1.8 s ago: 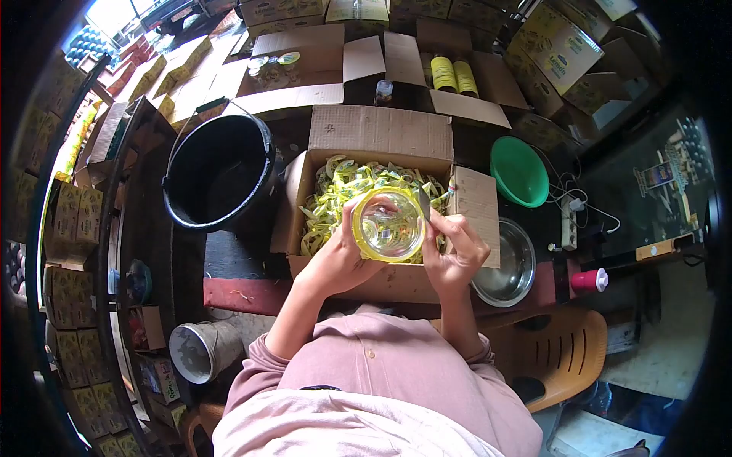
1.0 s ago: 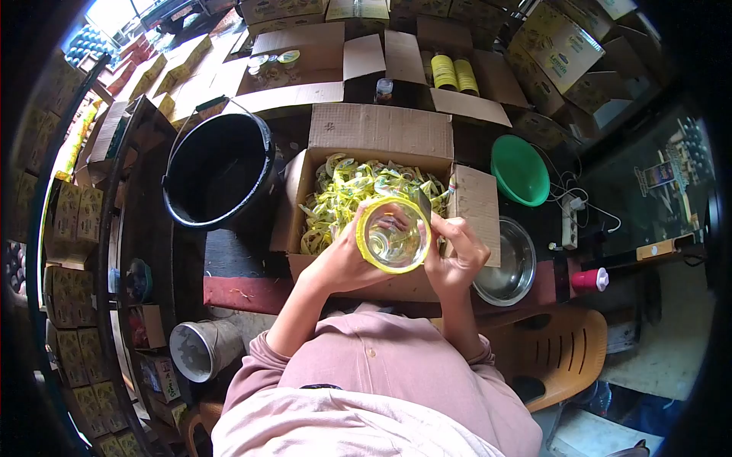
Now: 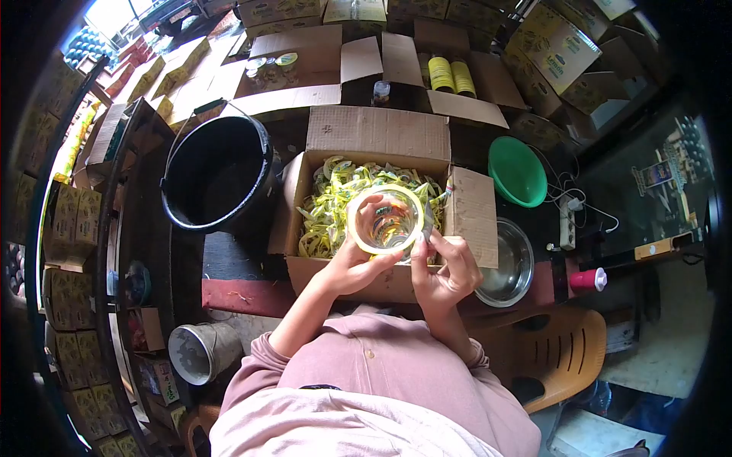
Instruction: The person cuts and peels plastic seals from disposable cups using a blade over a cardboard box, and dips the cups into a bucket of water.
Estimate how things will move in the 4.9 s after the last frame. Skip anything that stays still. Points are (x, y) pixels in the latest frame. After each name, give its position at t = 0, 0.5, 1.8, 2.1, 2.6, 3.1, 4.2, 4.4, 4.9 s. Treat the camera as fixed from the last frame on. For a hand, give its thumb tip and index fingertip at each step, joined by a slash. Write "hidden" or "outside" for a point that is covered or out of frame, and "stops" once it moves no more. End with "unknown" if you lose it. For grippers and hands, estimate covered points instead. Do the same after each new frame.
clear plastic cup with yellow rim: (385, 221) (389, 223) (397, 239) (392, 237) (385, 228) (394, 239) (388, 231) stops
left hand: (399, 254)/(381, 196) (401, 260)/(393, 208) (392, 274)/(392, 216) (389, 273)/(389, 215) (390, 264)/(387, 209) (389, 278)/(397, 222) (399, 271)/(392, 207) (397, 271)/(391, 208) (390, 272)/(394, 210)

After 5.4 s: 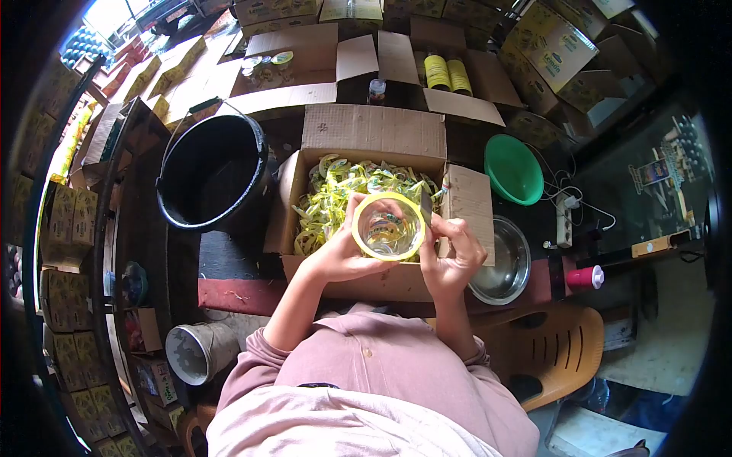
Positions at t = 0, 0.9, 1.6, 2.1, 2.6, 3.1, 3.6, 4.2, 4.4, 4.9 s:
clear plastic cup with yellow rim: (389, 226) (392, 231) (379, 225) (388, 234) (386, 230) (392, 241) (383, 229) (390, 235) (391, 236) (395, 230)
small metal blade: (426, 207) (424, 208) (422, 225) (423, 219) (422, 224) (417, 214) (421, 225) (426, 224) (428, 219) (434, 219)
left hand: (392, 262)/(392, 203) (397, 269)/(399, 208) (400, 263)/(389, 200) (403, 264)/(398, 215) (399, 259)/(394, 214) (399, 277)/(402, 223) (394, 263)/(382, 203) (396, 269)/(384, 208) (398, 270)/(385, 207) (394, 265)/(394, 202)
right hand: (425, 228)/(429, 217) (427, 231)/(429, 215) (419, 241)/(426, 237) (423, 238)/(426, 230) (422, 241)/(424, 233) (421, 233)/(423, 222) (420, 241)/(424, 233) (423, 244)/(427, 236) (425, 242)/(430, 233) (429, 236)/(435, 229)

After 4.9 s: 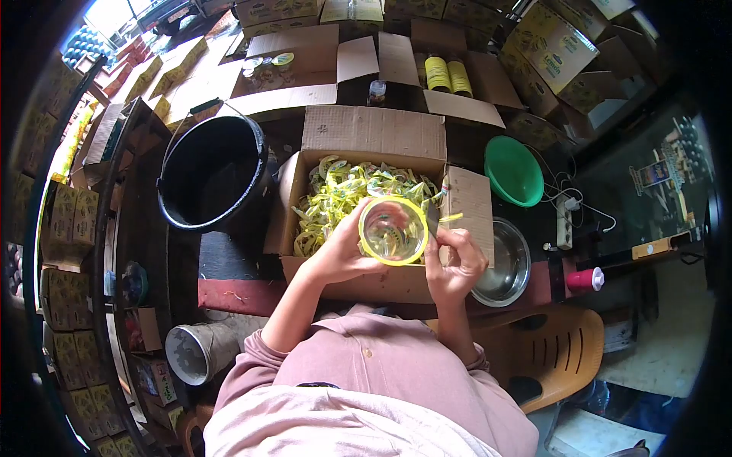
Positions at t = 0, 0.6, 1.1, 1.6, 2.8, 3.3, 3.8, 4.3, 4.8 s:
clear plastic cup with yellow rim: (393, 231) (389, 229) (384, 227) (378, 221) (385, 220) (384, 213) (391, 225) (393, 240) (380, 215)
small metal blade: (432, 221) (426, 220) (427, 215) (418, 226) (425, 221) (427, 215) (427, 213) (420, 208) (424, 216)
left hand: (393, 266)/(393, 203) (390, 259)/(397, 210) (401, 264)/(395, 208) (400, 252)/(386, 202) (397, 255)/(369, 194) (390, 246)/(383, 189) (388, 258)/(392, 203) (397, 273)/(405, 217) (389, 249)/(375, 190)
right hand: (428, 237)/(434, 230) (424, 237)/(428, 226) (421, 234)/(427, 226) (413, 243)/(418, 236) (424, 236)/(428, 232) (423, 233)/(428, 228) (425, 234)/(430, 222) (420, 232)/(423, 218) (420, 232)/(426, 224)

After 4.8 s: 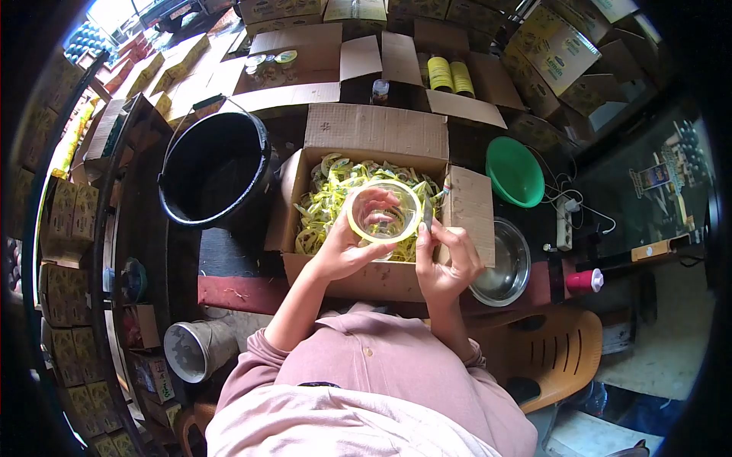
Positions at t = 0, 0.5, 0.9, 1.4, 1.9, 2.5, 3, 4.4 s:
clear plastic cup with yellow rim: (384, 213) (391, 219) (397, 230) (389, 215) (398, 224) (387, 213) (397, 222) (395, 218)
left hand: (393, 246)/(380, 187) (396, 253)/(391, 195) (398, 262)/(402, 208) (388, 243)/(388, 189) (392, 254)/(398, 199) (400, 247)/(390, 186) (403, 254)/(401, 195) (403, 250)/(393, 196)

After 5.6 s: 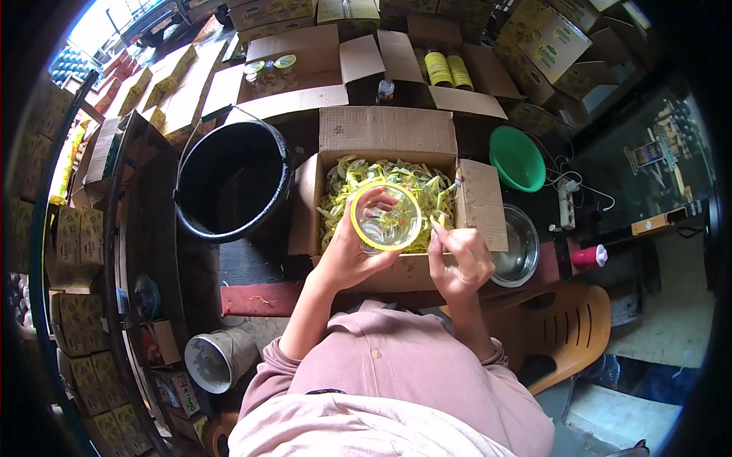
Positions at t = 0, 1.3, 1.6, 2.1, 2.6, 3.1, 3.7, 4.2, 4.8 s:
clear plastic cup with yellow rim: (385, 216) (372, 202) (374, 200) (387, 212) (389, 213) (388, 216) stops
small metal blade: (437, 226) (414, 206) (419, 204) (427, 193) (428, 202) (426, 203) (417, 193) (423, 215) (419, 193)
left hand: (399, 250)/(381, 188) (392, 233)/(368, 177) (395, 230)/(368, 175) (400, 241)/(382, 185) (400, 245)/(384, 190) (397, 249)/(386, 192) (393, 255)/(393, 199) (394, 252)/(390, 194) (395, 253)/(389, 192)
right hand: (436, 236)/(437, 230) (409, 225)/(416, 218) (412, 220)/(419, 215) (420, 216)/(428, 211) (420, 225)/(427, 218) (422, 222)/(426, 216) (419, 214)/(420, 203) (421, 227)/(425, 222) (419, 215)/(423, 205)

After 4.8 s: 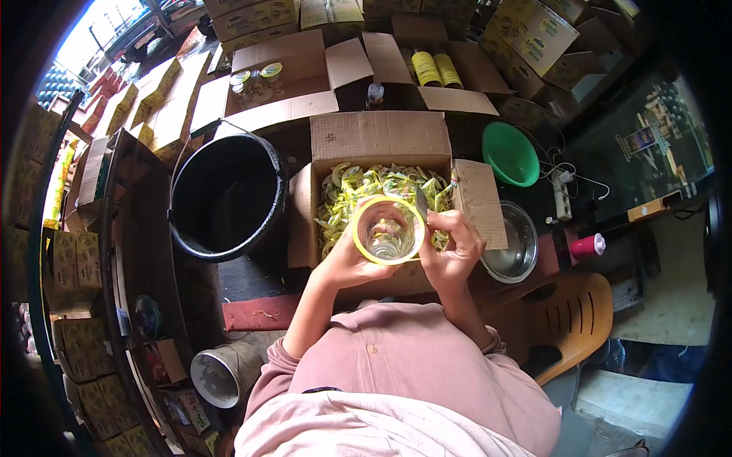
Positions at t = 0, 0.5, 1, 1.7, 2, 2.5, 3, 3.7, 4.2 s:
clear plastic cup with yellow rim: (388, 230) (379, 214) (376, 224) (382, 231) (379, 230) (385, 234) (385, 240) (391, 241) (392, 241)
small metal blade: (421, 203) (413, 214) (421, 218) (423, 210) (418, 217) (425, 215) (414, 211) (417, 210) (435, 187)
left hand: (399, 264)/(390, 203) (402, 244)/(384, 190) (397, 256)/(380, 193) (396, 264)/(383, 192) (393, 263)/(382, 191) (396, 269)/(391, 198) (395, 276)/(394, 203) (400, 274)/(396, 211) (402, 277)/(396, 213)
right hand: (422, 225)/(426, 215) (417, 231)/(417, 221) (420, 233)/(424, 225) (423, 226)/(427, 219) (419, 231)/(422, 226) (424, 231)/(428, 224) (417, 230)/(420, 220) (424, 228)/(424, 219) (433, 206)/(436, 197)

